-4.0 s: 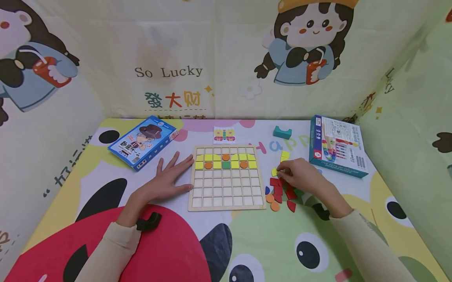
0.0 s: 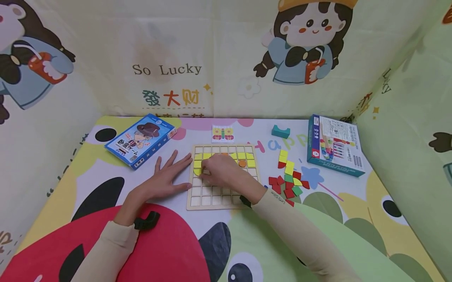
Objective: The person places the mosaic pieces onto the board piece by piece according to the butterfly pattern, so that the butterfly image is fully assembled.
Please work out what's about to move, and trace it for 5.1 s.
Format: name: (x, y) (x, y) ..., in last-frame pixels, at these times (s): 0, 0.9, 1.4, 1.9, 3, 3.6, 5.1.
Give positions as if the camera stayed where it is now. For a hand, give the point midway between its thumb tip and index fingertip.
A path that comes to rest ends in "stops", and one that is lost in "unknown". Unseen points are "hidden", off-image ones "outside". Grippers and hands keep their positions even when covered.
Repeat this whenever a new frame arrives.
yellow square tile: (284, 154) (284, 154) (284, 154) (284, 153) (238, 163) (208, 171) (207, 172)
right hand: (200, 176) (270, 156) (287, 157) (287, 157) (237, 167) (210, 174) (244, 166)

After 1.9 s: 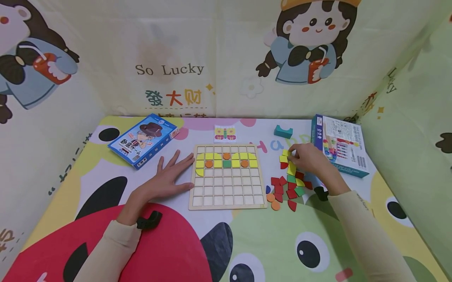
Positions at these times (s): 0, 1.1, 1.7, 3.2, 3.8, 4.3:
yellow square tile: (286, 153) (240, 163) (210, 171) stops
right hand: (289, 158) (239, 167) (212, 174) (246, 167) (286, 162) (286, 161)

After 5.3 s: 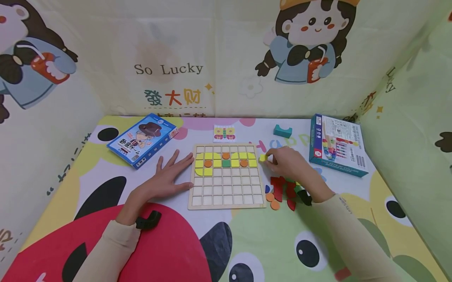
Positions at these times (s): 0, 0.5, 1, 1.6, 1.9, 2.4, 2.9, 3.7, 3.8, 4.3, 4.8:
yellow square tile: (263, 158) (226, 167) (218, 171) stops
right hand: (265, 163) (227, 173) (220, 177) (220, 175) (233, 170) (274, 176) (300, 193) stops

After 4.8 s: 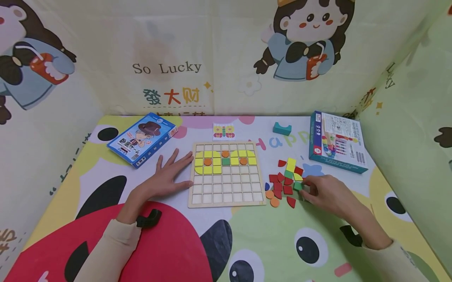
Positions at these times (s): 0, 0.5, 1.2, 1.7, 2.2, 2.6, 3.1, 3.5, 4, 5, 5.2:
green square tile: (297, 186) (266, 176) (229, 169) stops
yellow square tile: (292, 161) (292, 161) (292, 161) (292, 161) (292, 161) (292, 161) (291, 162) (293, 159) (292, 157) (237, 168) (236, 169)
right hand: (302, 193) (270, 181) (230, 172) (228, 174) (241, 170) (281, 164) (294, 165) (295, 164) (295, 162) (239, 175) (238, 175)

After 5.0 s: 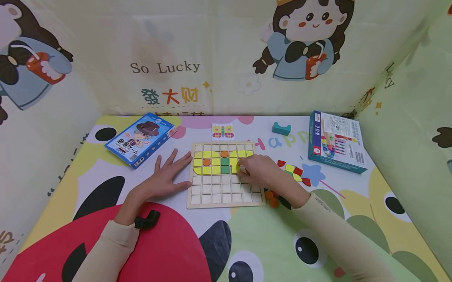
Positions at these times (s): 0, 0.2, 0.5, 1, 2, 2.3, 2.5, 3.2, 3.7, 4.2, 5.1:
yellow square tile: (290, 168) (290, 168) (290, 168) (289, 168) (289, 168) (289, 164) (289, 164) (276, 162) (248, 167) (244, 169) (244, 169)
right hand: (238, 175) (237, 175) (236, 175) (253, 165) (292, 171) (292, 170) (292, 170) (280, 167) (249, 173) (244, 174) (283, 175)

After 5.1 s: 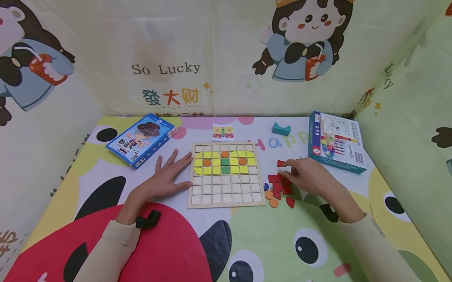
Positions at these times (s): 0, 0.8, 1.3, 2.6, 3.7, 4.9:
yellow quarter-circle tile: hidden (297, 177) (295, 177) (296, 184) (288, 179) (252, 168)
right hand: (283, 175) (298, 184) (299, 184) (297, 190) (289, 185) (250, 174)

